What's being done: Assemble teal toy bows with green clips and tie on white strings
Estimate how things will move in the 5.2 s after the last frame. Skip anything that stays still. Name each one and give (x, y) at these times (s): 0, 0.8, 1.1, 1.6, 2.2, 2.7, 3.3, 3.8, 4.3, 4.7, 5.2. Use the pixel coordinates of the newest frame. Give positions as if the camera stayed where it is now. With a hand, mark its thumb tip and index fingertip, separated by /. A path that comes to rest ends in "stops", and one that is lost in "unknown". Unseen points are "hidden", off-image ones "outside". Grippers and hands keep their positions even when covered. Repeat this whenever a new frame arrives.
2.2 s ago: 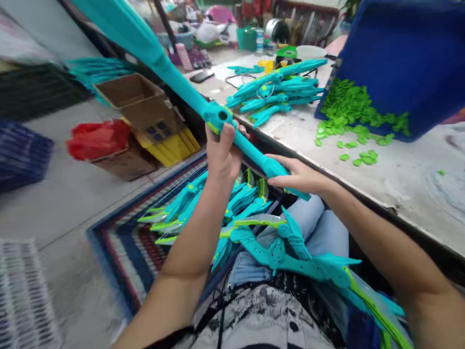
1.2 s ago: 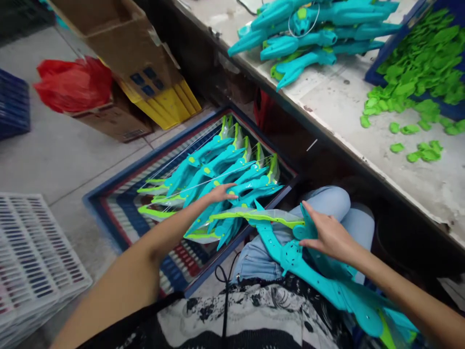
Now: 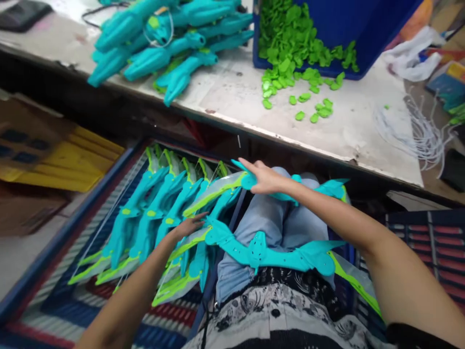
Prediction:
teal toy bow with green tips: (291, 189) (276, 184) (272, 185) (270, 197) (259, 196) (274, 194) (276, 192) (287, 196) (291, 195) (288, 195) (288, 197)
teal toy bow with green tips: (257, 252) (278, 242) (279, 236) stops
small green clip: hidden hidden hidden hidden hidden hidden (325, 116) (340, 142) (344, 144) (302, 190) (298, 194)
left hand: (207, 218)/(208, 215) (278, 198)/(285, 179) (289, 187)/(284, 172) (348, 198)/(334, 199) (331, 205)/(330, 185) (295, 199)/(303, 191) (293, 199)/(303, 190) (291, 203)/(300, 184) (304, 190)/(304, 188) (307, 182)/(303, 186) (303, 187)/(300, 184)
right hand: (251, 188)/(239, 160) (321, 260)/(308, 243) (334, 212)/(347, 195) (354, 218)/(351, 209) (351, 214)/(349, 205) (365, 178)/(360, 174) (326, 119)/(319, 117) (339, 143)/(339, 141) (341, 143)/(340, 143) (301, 198)/(298, 192) (294, 197)/(297, 179)

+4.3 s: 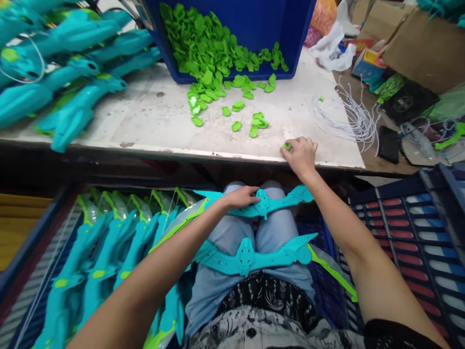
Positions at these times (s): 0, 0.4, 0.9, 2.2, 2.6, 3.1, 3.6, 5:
small green clip: (288, 145) (259, 202) (260, 205) hidden hidden hidden hidden (256, 198)
small green clip: hidden hidden hidden (273, 145) (278, 151) (262, 202) (261, 206) hidden
left hand: (262, 201)/(263, 198) (262, 193)/(261, 197) (260, 198)/(259, 195) (259, 196)/(262, 192) (262, 196)/(264, 194) (265, 195)/(264, 198) (266, 202)/(262, 197) (240, 273)/(248, 239)
right hand: (284, 146)/(286, 145) (258, 211)/(256, 205) (257, 209)/(256, 189) (281, 152)/(268, 150) (278, 154)/(272, 153) (263, 208)/(259, 203) (261, 209)/(264, 190) (255, 148)/(251, 145)

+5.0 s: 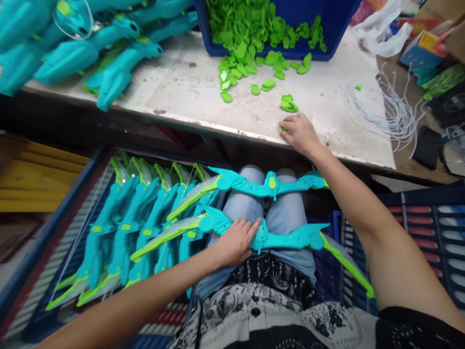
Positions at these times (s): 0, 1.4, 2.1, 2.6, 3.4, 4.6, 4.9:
teal toy bow with green tips: (260, 236) (272, 217) (267, 217) (263, 218) (265, 220) (262, 221) (255, 225)
small green clip: (281, 128) (274, 221) hidden hidden hidden hidden hidden
small green clip: hidden hidden hidden (302, 105) (299, 152) (263, 223) (255, 223)
left hand: (250, 249)/(260, 221) (278, 224)/(272, 217) (260, 225)/(274, 214) (265, 233)/(271, 208) (270, 209)/(270, 208) (268, 217)/(267, 212) (260, 208)/(257, 197)
right hand: (280, 132)/(275, 128) (271, 231)/(273, 209) (299, 142)/(292, 140) (301, 110)/(299, 101) (292, 158)/(291, 149) (257, 230)/(260, 206) (370, 160)/(366, 156)

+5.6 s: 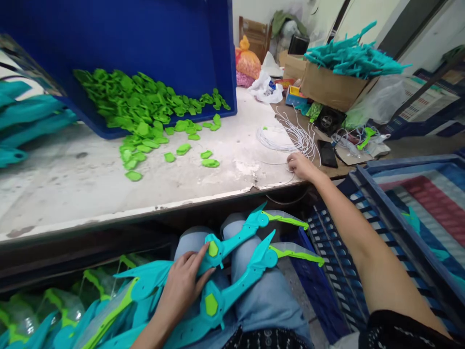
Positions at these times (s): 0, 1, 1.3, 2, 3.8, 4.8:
teal toy bow with green tips: (211, 304) (211, 304) (211, 304) (211, 304) hidden (214, 321)
white string: (291, 155) (290, 188) (302, 196) (310, 203) (229, 348) (229, 348)
white string: hidden hidden hidden hidden (278, 165) (317, 193)
left hand: (212, 266)/(208, 243) (295, 199)/(298, 204) (319, 218)/(319, 221) (314, 274)/(319, 271) unknown
right hand: (293, 167)/(290, 173) (321, 202)/(315, 205) (308, 238)/(302, 234) (330, 269)/(325, 270) (278, 178)/(275, 179) (315, 233)/(312, 233)

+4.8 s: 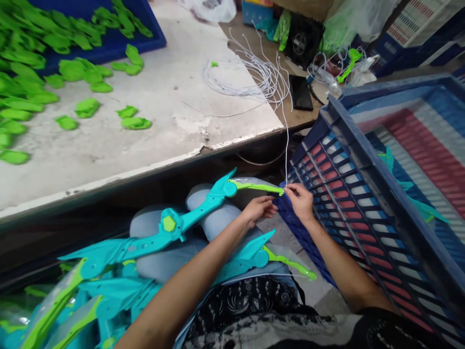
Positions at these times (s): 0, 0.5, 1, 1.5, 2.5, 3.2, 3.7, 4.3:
teal toy bow with green tips: (171, 227) (171, 227) (170, 224) (162, 231) (181, 223) (155, 240) (85, 307) outside
white string: (287, 145) (286, 148) (233, 208) (173, 262) (72, 304) (47, 322) (77, 321) outside
left hand: (273, 203)/(275, 198) (280, 198)/(282, 200) (156, 234)/(163, 237) outside/(15, 339) outside outside outside outside
right hand: (287, 188)/(285, 189) (282, 193)/(279, 191) (279, 195)/(286, 177) (253, 195)/(254, 180) (134, 244)/(127, 238) (95, 263)/(91, 256) outside outside

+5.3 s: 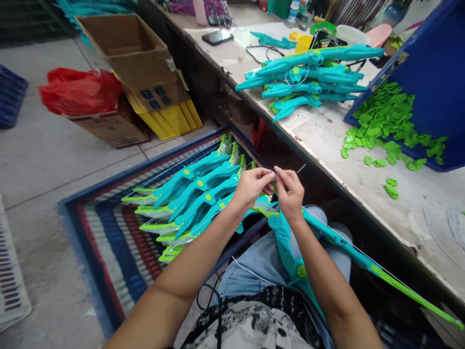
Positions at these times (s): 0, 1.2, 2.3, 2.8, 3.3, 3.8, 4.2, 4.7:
teal toy bow with green tips: (336, 238) (339, 241) (336, 251) stops
teal toy bow with green tips: (299, 272) (299, 272) (311, 296) (309, 292) (317, 302) (316, 303) (315, 304) (311, 306)
white string: (262, 279) (262, 279) (270, 282) (272, 299) (281, 291) (284, 291) (287, 288) (285, 286)
white string: (349, 244) (366, 253) (280, 231) (280, 231) (280, 231) (280, 231) (280, 231) hidden
left hand: (279, 174)/(275, 177) (281, 178)/(284, 178) (238, 256)/(237, 263) (228, 227)/(225, 230) (243, 208)/(236, 210) (244, 206)/(238, 208) (246, 203)/(241, 197) (246, 203)/(242, 198)
right hand: (277, 176)/(270, 169) (286, 177)/(280, 179) (254, 207)/(249, 202) (247, 220)/(245, 206) (250, 226)/(251, 214) (249, 226)/(250, 214) (248, 227)/(248, 215) (245, 198)/(245, 200)

